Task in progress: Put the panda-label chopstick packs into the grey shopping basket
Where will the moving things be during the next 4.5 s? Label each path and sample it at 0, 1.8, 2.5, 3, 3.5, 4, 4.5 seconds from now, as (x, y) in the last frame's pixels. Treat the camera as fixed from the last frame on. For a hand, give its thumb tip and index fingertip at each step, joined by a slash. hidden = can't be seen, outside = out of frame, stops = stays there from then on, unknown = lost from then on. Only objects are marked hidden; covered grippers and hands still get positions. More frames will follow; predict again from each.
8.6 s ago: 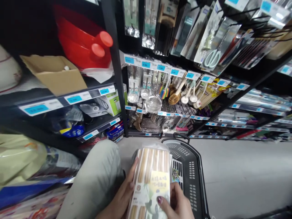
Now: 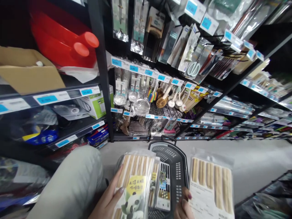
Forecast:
panda-label chopstick pack: (211, 190) (155, 179) (155, 179) (155, 179) hidden hidden hidden
panda-label chopstick pack: hidden (138, 187) (211, 196) (172, 187) (163, 183) (155, 179) (157, 176)
left hand: (121, 184)/(120, 169) (120, 182)/(125, 169) (124, 185)/(123, 171) (124, 185)/(125, 171) (123, 186)/(125, 171) (125, 183)/(123, 170) (122, 188)/(127, 169)
right hand: (190, 194)/(178, 200) (136, 204)/(147, 190) (205, 191)/(186, 186) (181, 181)/(178, 180) unknown

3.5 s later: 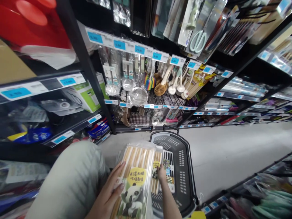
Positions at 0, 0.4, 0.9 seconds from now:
panda-label chopstick pack: (165, 173) (156, 171) (157, 169)
left hand: (121, 181)/(124, 165) (122, 179)/(121, 164) (117, 187)/(124, 164)

